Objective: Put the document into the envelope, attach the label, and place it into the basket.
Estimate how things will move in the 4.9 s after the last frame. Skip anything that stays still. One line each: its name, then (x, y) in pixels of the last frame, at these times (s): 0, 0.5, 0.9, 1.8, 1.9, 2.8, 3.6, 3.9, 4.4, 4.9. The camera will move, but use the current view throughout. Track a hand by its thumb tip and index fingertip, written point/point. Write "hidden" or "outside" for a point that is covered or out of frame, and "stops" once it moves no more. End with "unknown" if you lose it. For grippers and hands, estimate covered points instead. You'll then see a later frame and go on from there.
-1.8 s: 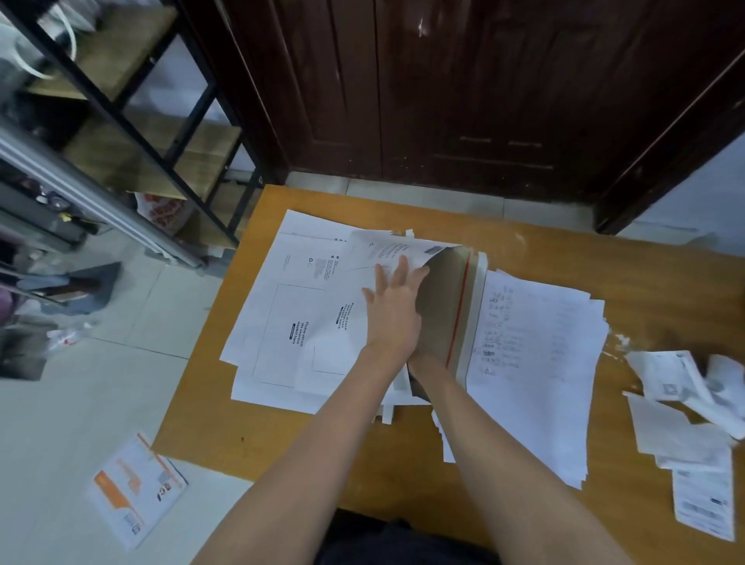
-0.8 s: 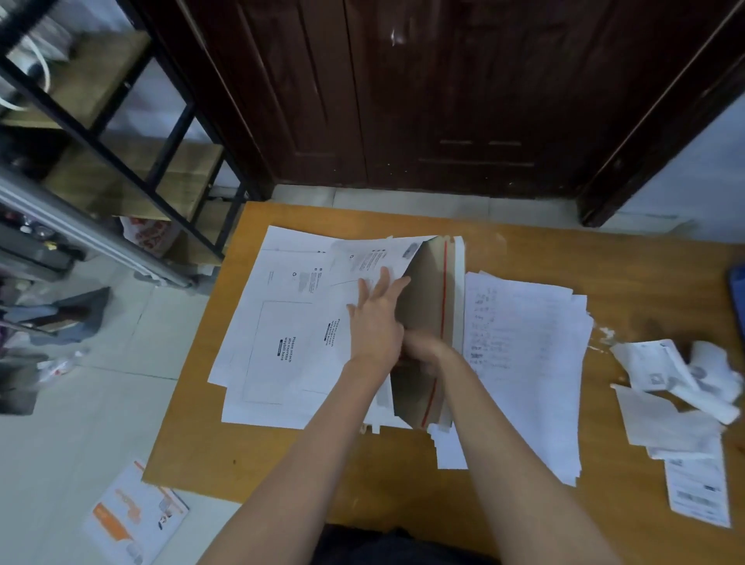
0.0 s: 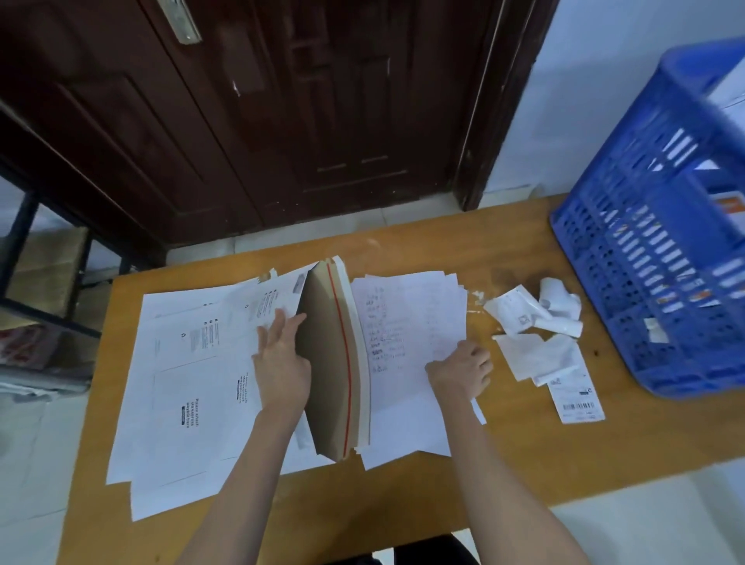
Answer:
white cardboard mailing envelope: (262, 379) (258, 376) (259, 377) (239, 378) (238, 380) (233, 385) (227, 392) (227, 391) (238, 387) (252, 375)
handwritten document sheet: (414, 361) (413, 362) (421, 365) (398, 315) (393, 315) (348, 336) (333, 322) (331, 326) (318, 322) (304, 338)
left hand: (293, 356)/(299, 315) (292, 354)/(297, 314) (293, 356)/(296, 315) (276, 353)/(277, 311) (274, 354)/(277, 312) (270, 354)/(276, 315) (264, 360)/(271, 320) (262, 361)/(273, 320) (266, 351)/(271, 317) (274, 347)/(277, 298)
right hand: (439, 369)/(467, 349) (449, 370)/(465, 343) (458, 337)/(464, 323) (443, 252)/(440, 246) (435, 252)/(431, 245) (395, 281)/(385, 272) (375, 289)/(370, 280) (363, 305)/(370, 293) (347, 304)/(357, 293) (320, 343)/(316, 340)

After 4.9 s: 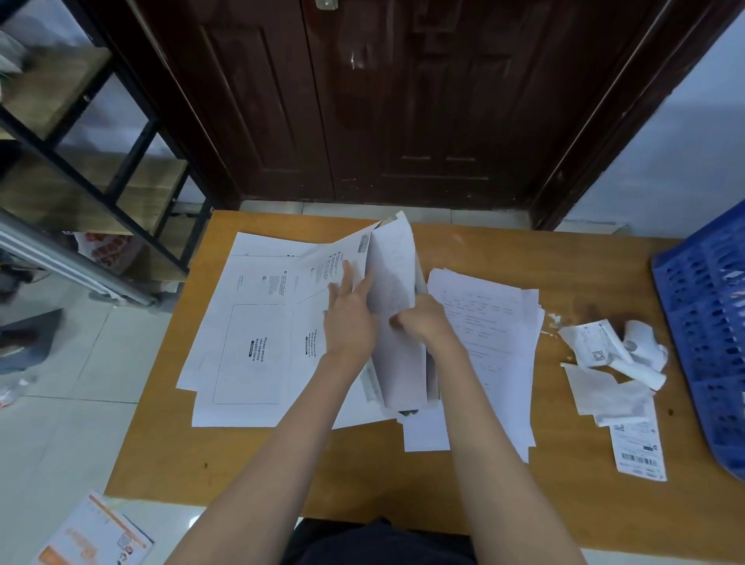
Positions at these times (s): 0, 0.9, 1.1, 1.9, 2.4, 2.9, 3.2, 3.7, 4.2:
white cardboard mailing envelope: (329, 330) (337, 312) (345, 309) (375, 361) (367, 362) (382, 361) (381, 366) stops
left hand: (356, 310)/(368, 265) (359, 278)/(322, 249) (368, 266)/(326, 241) (314, 345)/(279, 322) (318, 334)/(279, 320) (323, 334)/(316, 336) (306, 293)/(304, 313) (332, 307)/(313, 324) (323, 305)/(317, 315)
right hand: (401, 318)/(395, 315) (426, 271)/(450, 270) (396, 327)/(404, 310) (445, 333)/(480, 308) (395, 299)/(399, 271) (395, 330)/(394, 308) (397, 349)/(396, 313) (407, 339)/(402, 316) (459, 327)/(479, 334)

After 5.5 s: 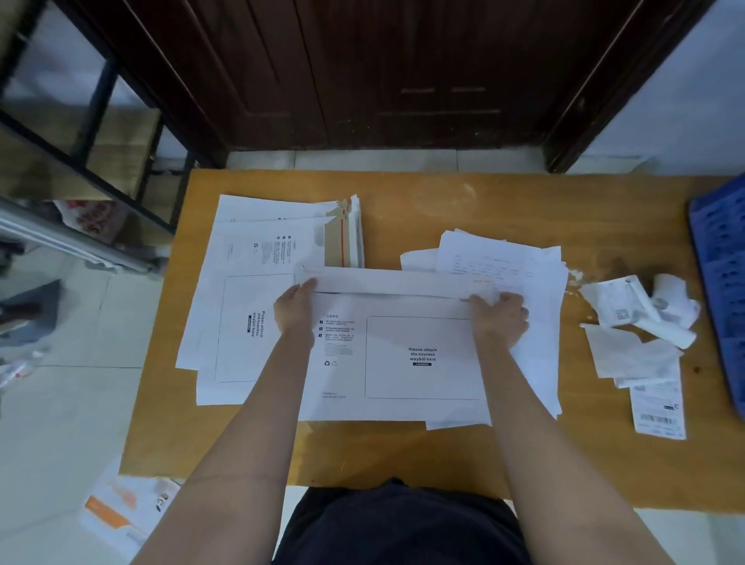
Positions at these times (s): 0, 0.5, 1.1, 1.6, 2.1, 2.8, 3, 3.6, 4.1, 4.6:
white cardboard mailing envelope: (396, 345) (433, 314) (480, 276) (442, 288) (447, 257) (445, 333) stops
barcode shipping label: (616, 302) (616, 302) (616, 302) (616, 302) (616, 302) (616, 302) (616, 302) (617, 300) (593, 300) (565, 289)
left hand: (316, 280)/(316, 289) (337, 236)/(326, 238) (479, 252)/(475, 262) (415, 279)/(428, 270) (448, 229)/(444, 231) (392, 322)/(359, 295) (393, 323)/(359, 291) (589, 324)/(592, 325) (577, 301)/(581, 303) (542, 277)/(551, 281)
right hand: (473, 298)/(500, 300) (547, 277)/(556, 283) (566, 339)/(568, 330) (508, 343)/(493, 290) (519, 310)/(516, 285) (525, 329)/(556, 321) (529, 335)/(557, 327) (588, 326)/(584, 310) (590, 314)/(594, 313) (598, 315)/(592, 304)

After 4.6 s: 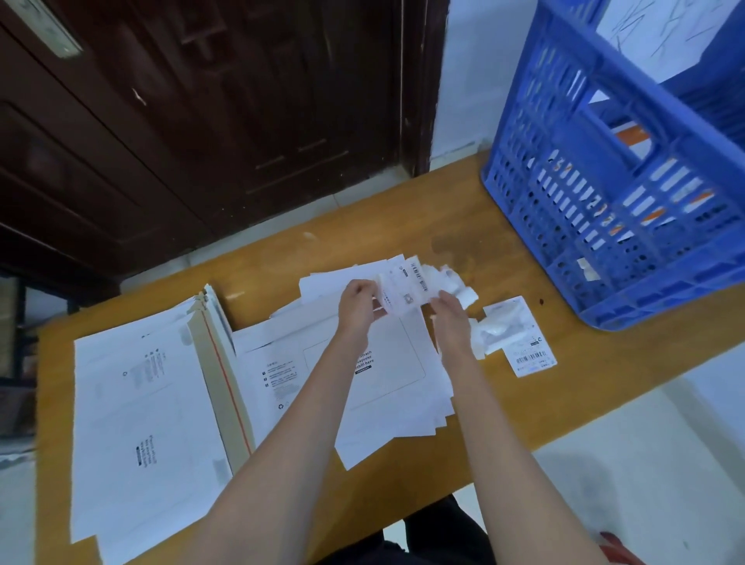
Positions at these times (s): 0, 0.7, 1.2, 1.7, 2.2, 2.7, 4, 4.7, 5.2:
barcode shipping label: (405, 287) (381, 292) (380, 302) (378, 300) (375, 304) (375, 309) (374, 297) (381, 337) (388, 338)
left hand: (373, 288)/(376, 290) (366, 296)/(368, 303) (365, 310)/(365, 316) (374, 301)/(370, 319) (367, 304)/(364, 321) (368, 303)/(372, 337) (361, 296)/(367, 321) (317, 312)/(323, 331) (301, 322)/(304, 336)
right hand: (432, 297)/(431, 289) (375, 300)/(381, 311) (378, 316)/(380, 322) (387, 295)/(376, 313) (373, 318)/(369, 323) (376, 316)/(370, 323) (388, 291)/(383, 310) (415, 306)/(415, 320) (425, 311)/(418, 333)

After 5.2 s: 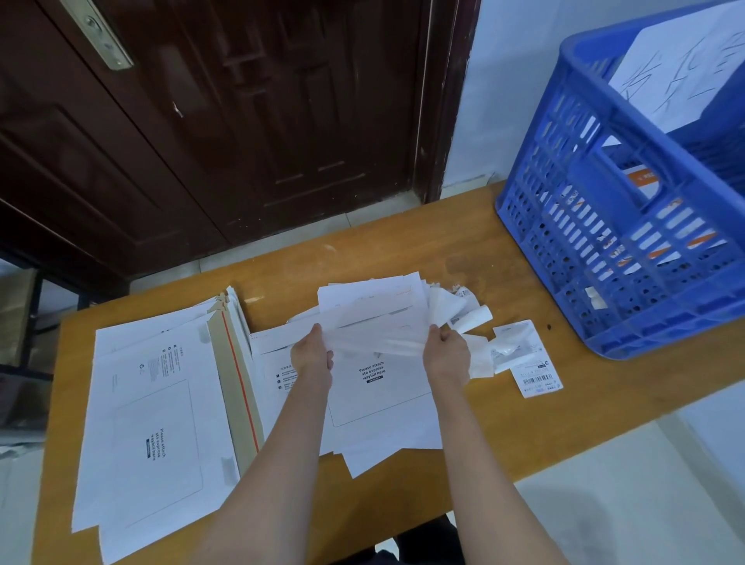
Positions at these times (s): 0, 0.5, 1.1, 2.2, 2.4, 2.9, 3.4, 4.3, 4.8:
barcode shipping label: (405, 347) (414, 347) (461, 320) (474, 304) (445, 298) (371, 351) (373, 384) (361, 387) (365, 376)
translucent label backing paper: (349, 337) (338, 336) (331, 323) (467, 331) (460, 324) (441, 308) stops
left hand: (320, 327)/(323, 341) (312, 326)/(312, 334) (319, 307)/(322, 322) (463, 285)/(464, 297) (441, 301)/(441, 291) (357, 332)/(363, 340) (370, 367)/(374, 376) (360, 376)/(361, 382) (361, 370)/(345, 376)
right hand: (439, 326)/(431, 347) (449, 326)/(440, 344) (482, 308)/(465, 333) (496, 296)/(484, 303) (444, 306)/(447, 294) (366, 358)/(374, 364) (376, 364)/(378, 359) (358, 368)/(363, 362) (366, 348)/(367, 356)

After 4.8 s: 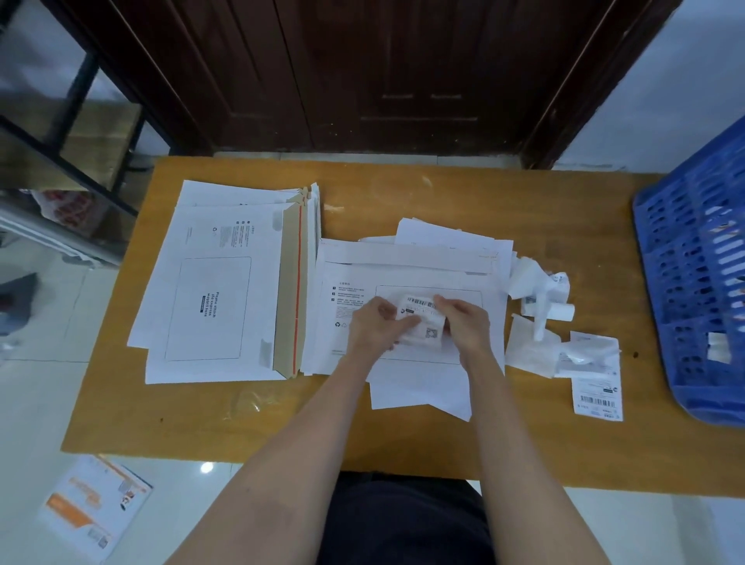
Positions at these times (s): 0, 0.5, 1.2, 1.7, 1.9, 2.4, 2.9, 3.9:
barcode shipping label: (420, 323) (417, 311) (420, 312) (423, 309) stops
left hand: (420, 316)/(400, 315) (404, 293)/(403, 299) (408, 283)/(405, 296) (407, 298)/(414, 291) (402, 305)/(412, 290) (398, 296)/(410, 290) (400, 293)/(409, 290) (392, 316)/(408, 298)
right hand: (433, 297)/(430, 305) (431, 301)/(444, 298) (432, 299)/(441, 306) (437, 306)/(437, 293) (441, 301)/(436, 292) (447, 300)/(438, 288) (446, 299)/(437, 289) (454, 297)/(437, 291)

